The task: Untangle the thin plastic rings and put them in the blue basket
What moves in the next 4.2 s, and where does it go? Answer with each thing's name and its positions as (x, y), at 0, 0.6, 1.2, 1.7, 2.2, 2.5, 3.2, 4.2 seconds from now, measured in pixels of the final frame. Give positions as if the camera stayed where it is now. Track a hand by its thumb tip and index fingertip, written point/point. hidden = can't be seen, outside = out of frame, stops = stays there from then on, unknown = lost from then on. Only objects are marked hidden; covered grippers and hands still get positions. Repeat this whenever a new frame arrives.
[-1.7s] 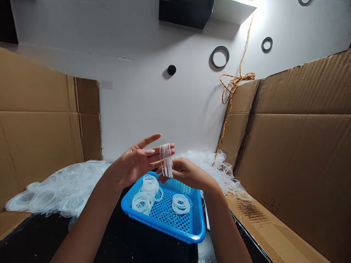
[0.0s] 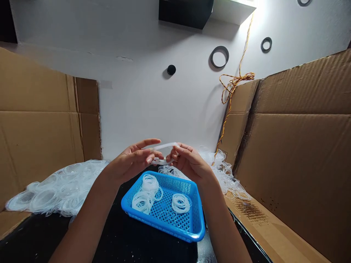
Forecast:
bunch of translucent plastic rings: (163, 153) (150, 186) (155, 185) stops
left hand: (151, 150)/(160, 142) (152, 176)/(151, 179) (153, 193)/(151, 194) (148, 181)/(147, 180) (174, 203)/(174, 200) (155, 208)/(157, 206) (169, 214)/(169, 210) (185, 173)/(187, 169)
right hand: (175, 146)/(174, 152) (175, 150)/(172, 148) (175, 155)/(171, 153) (176, 157)/(171, 157) (186, 155)/(180, 154) (187, 154)/(182, 153) (186, 155)/(180, 154) (190, 156)/(184, 155)

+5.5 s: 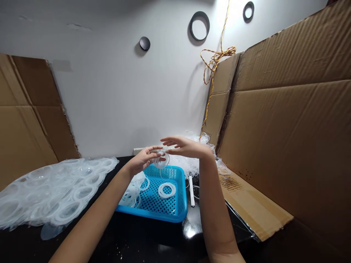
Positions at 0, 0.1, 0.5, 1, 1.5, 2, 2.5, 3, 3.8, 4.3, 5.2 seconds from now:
bunch of translucent plastic rings: (161, 159) (160, 155) (155, 150) (154, 157) (152, 156) (151, 156) (149, 155) (156, 152) (159, 164) (153, 168) (146, 183)
left hand: (163, 153)/(164, 148) (161, 152)/(162, 145) (149, 143)/(150, 137) (151, 149)/(156, 147) (163, 192)/(164, 188) (162, 179)/(164, 173) (145, 148)/(151, 141) (153, 149)/(154, 142) (155, 161)/(165, 166) (143, 167)/(152, 174) (137, 183)/(148, 196)
right hand: (165, 152)/(159, 143) (164, 156)/(156, 144) (161, 156)/(158, 157) (158, 154)/(156, 155) (160, 151)/(158, 152) (159, 152)/(156, 152) (150, 155)/(142, 145) (149, 147)/(141, 141) (151, 158)/(136, 152) (155, 157)/(138, 151) (153, 176)/(137, 163)

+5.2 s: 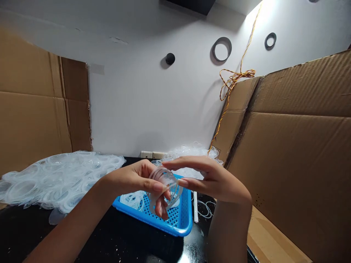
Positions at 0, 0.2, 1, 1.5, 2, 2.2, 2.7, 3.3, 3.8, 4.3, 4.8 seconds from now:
bunch of translucent plastic rings: (165, 188) (167, 193) (161, 207) (159, 206) (160, 204) (160, 204) (159, 196) (159, 197) (158, 198) (158, 165) (157, 160)
left hand: (163, 186)/(171, 200) (164, 191)/(174, 207) (155, 200)/(168, 226) (147, 194)/(153, 215) (148, 196)/(153, 214) (147, 192)/(153, 212) (135, 205)/(153, 203) (140, 204)/(154, 200) (143, 203)/(152, 200) (164, 164)/(165, 162) (164, 154)/(167, 151)
right hand: (176, 182)/(161, 167) (177, 180)/(163, 176) (176, 201)/(142, 164) (181, 200)/(146, 161) (176, 179)/(152, 164) (176, 182)/(152, 165) (174, 176)/(154, 162) (175, 186)/(156, 168) (171, 188)/(158, 169) (168, 166)/(161, 144) (164, 154)/(163, 163)

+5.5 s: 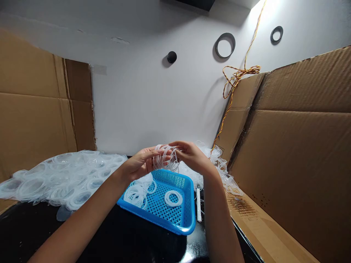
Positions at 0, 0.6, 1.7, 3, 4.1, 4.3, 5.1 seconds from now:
bunch of translucent plastic rings: (166, 158) (164, 155) (143, 173) (142, 175) (155, 161) (158, 155) (157, 165)
left hand: (163, 151)/(170, 146) (160, 150)/(165, 143) (152, 169)/(149, 177) (150, 171)/(149, 174) (154, 159)/(160, 146) (156, 153)/(158, 145) (159, 163)/(164, 169)
right hand: (172, 151)/(164, 148) (169, 142)/(162, 145) (172, 172)/(171, 166) (154, 215)/(152, 216) (154, 155)/(146, 151) (160, 146)/(152, 141) (156, 153)/(148, 158)

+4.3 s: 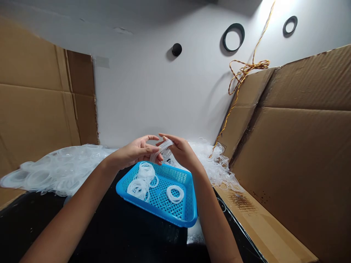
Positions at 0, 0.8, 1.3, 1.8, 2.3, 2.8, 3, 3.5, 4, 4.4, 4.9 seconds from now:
bunch of translucent plastic rings: (162, 150) (161, 160) (162, 159) (157, 162) (149, 165) (150, 175) (153, 178) (158, 177) stops
left hand: (162, 148)/(162, 140) (164, 158)/(169, 164) (155, 161)/(158, 169) (152, 159)/(147, 172) (134, 165)/(125, 183) (135, 163)/(140, 194) (149, 167)/(152, 195) (144, 168)/(138, 195) (151, 166)/(150, 185) (148, 168)/(143, 190) (144, 175)/(145, 191)
right hand: (164, 141)/(157, 136) (161, 148)/(152, 153) (163, 150)/(152, 147) (157, 157)/(159, 166) (166, 155)/(165, 168) (165, 163)/(165, 175) (164, 163)/(162, 175) (169, 160)/(163, 173) (167, 164)/(161, 173) stops

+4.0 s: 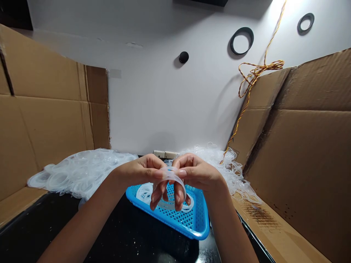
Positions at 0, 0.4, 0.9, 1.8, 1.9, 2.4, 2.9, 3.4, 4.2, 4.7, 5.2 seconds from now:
bunch of translucent plastic rings: (171, 187) (170, 189) (169, 187) (167, 184) (165, 183) (166, 182) (170, 177) (171, 181) (177, 175) (179, 175) (177, 178)
left hand: (163, 172)/(162, 192) (160, 174)/(155, 197) (156, 182)/(156, 198) (151, 184)/(156, 205) (152, 177)/(154, 206) (164, 178)/(175, 196) (157, 166)/(157, 183) (160, 166)/(166, 184) (169, 171)/(172, 177) (167, 177)/(185, 165) (171, 175)/(180, 182)
right hand: (178, 171)/(172, 180) (180, 169)/(174, 180) (180, 170)/(173, 180) (180, 168)/(166, 166) (179, 166)/(167, 164) (181, 166)/(170, 159) (186, 168)/(174, 152) (185, 171)/(172, 153) (190, 161)/(180, 154) (191, 161)/(181, 157) (190, 163)/(178, 158)

